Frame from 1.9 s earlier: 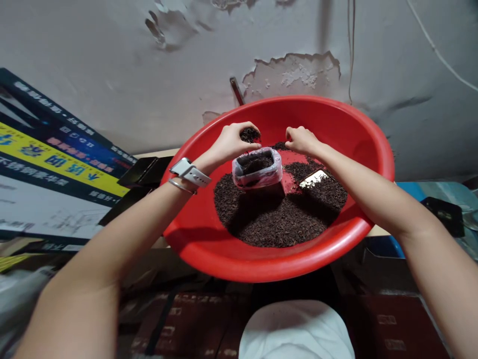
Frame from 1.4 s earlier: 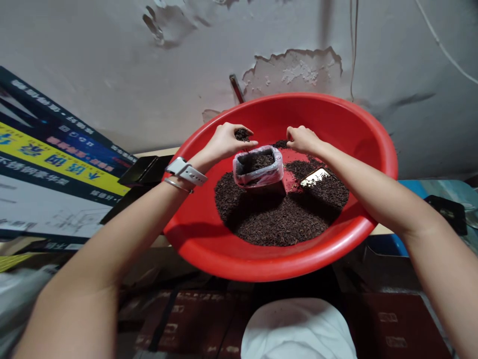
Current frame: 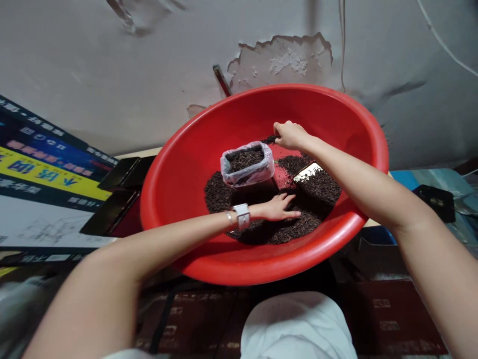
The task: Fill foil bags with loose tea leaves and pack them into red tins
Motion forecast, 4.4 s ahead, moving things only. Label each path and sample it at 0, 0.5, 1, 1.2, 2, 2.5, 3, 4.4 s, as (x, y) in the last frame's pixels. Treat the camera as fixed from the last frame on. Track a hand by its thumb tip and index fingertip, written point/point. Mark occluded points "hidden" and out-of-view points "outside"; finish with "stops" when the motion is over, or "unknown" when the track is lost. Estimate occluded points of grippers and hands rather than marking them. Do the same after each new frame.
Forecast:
handful of loose tea leaves: hidden hidden hidden hidden (291, 217) (218, 134) (210, 132) (211, 132)

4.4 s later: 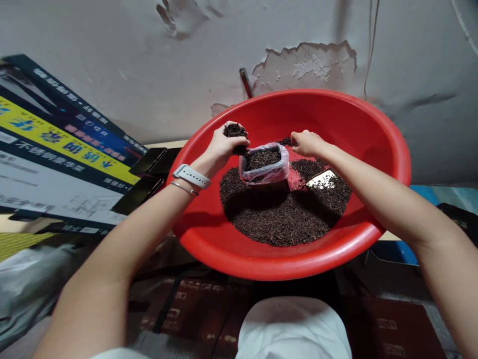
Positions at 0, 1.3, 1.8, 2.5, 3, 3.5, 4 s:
handful of loose tea leaves: (235, 131) (237, 133) (238, 134) (239, 135) (239, 137) (255, 138) hidden
left hand: (250, 144)/(241, 130) (252, 145)/(243, 133) (254, 141)/(247, 137) (252, 131)/(248, 138) (249, 132)/(249, 133) (267, 128)/(267, 135) (285, 140)/(284, 143)

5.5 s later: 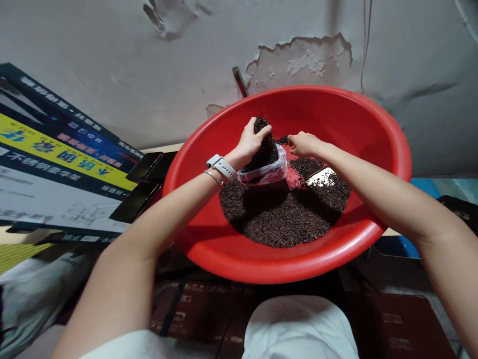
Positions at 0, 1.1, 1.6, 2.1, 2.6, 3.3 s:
translucent plastic liner bag: (264, 168) (264, 168) (261, 162) (261, 156) (254, 140) (251, 141)
left hand: (272, 127)/(266, 128) (297, 222)/(298, 215) (251, 142)/(249, 136) unknown
right hand: (292, 150)/(289, 144) (294, 147)/(292, 145) (283, 164)/(278, 157) (273, 142)/(279, 142) (284, 116)/(275, 112) (277, 111)/(269, 110)

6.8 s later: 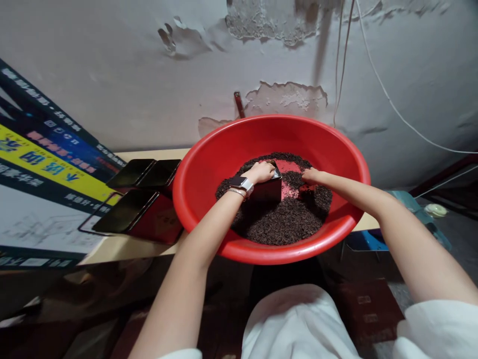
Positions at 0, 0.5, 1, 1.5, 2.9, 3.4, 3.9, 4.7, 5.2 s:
red tea tin: (266, 187) (266, 187) (264, 186) (262, 185) (263, 189) (264, 184) (264, 183) (340, 77) outside
translucent plastic liner bag: (271, 172) (270, 172) (263, 172) (260, 171) hidden hidden hidden hidden hidden
black and gold tin lid: (308, 179) (315, 165) (296, 151) (260, 150) (259, 174) (263, 171) (263, 172) (336, 53) outside
left hand: (273, 171)/(273, 177) (274, 171)/(273, 175) (267, 156)/(270, 160) (233, 158)/(238, 161) (255, 175)/(254, 170) (263, 178)/(252, 170) (249, 167)/(254, 173) (313, 66)/(320, 66) unknown
right hand: (305, 186)/(306, 184) (312, 172)/(311, 173) (294, 152)/(290, 148) (263, 157)/(261, 157) (265, 181)/(259, 173) (274, 163)/(270, 170) (270, 177)/(268, 164) (326, 107)/(378, 62) outside

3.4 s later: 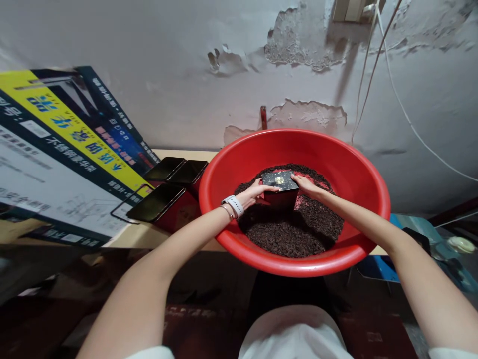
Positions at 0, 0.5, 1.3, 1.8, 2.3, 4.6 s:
red tea tin: (280, 193) (279, 192) (371, 106) outside (430, 233) hidden
black and gold tin lid: (279, 181) (279, 181) (366, 85) outside (444, 223) hidden
red tea tin: (166, 206) (166, 206) hidden hidden hidden (140, 230)
left hand: (280, 187)/(269, 178) (267, 175)/(271, 181) (347, 95)/(352, 95) unknown
right hand: (291, 174)/(286, 180) (286, 187)/(284, 174) (353, 129)/(405, 94) outside (423, 227)/(466, 243) (151, 210)/(161, 206)

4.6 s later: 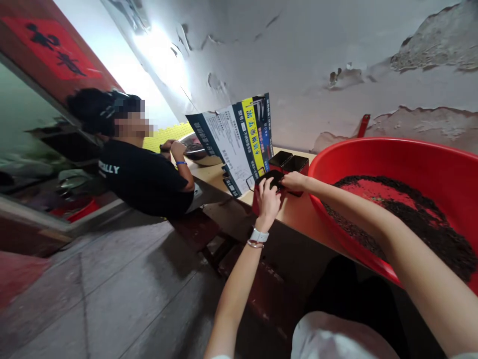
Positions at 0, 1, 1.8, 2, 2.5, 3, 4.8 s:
red tea tin: (270, 191) (403, 184) (387, 185) (392, 188) (394, 202) (394, 202) (392, 199)
left hand: (277, 192)/(280, 191) (390, 187)/(393, 192) (374, 187)/(372, 191) (379, 194)/(377, 196) (379, 211)/(372, 208) (380, 199)/(382, 200) unknown
right hand: (277, 181)/(282, 181) (410, 191)/(404, 189) (393, 191)/(386, 189) (401, 199)/(398, 197) (404, 213)/(410, 215) (403, 200)/(413, 208) (413, 184)/(406, 184)

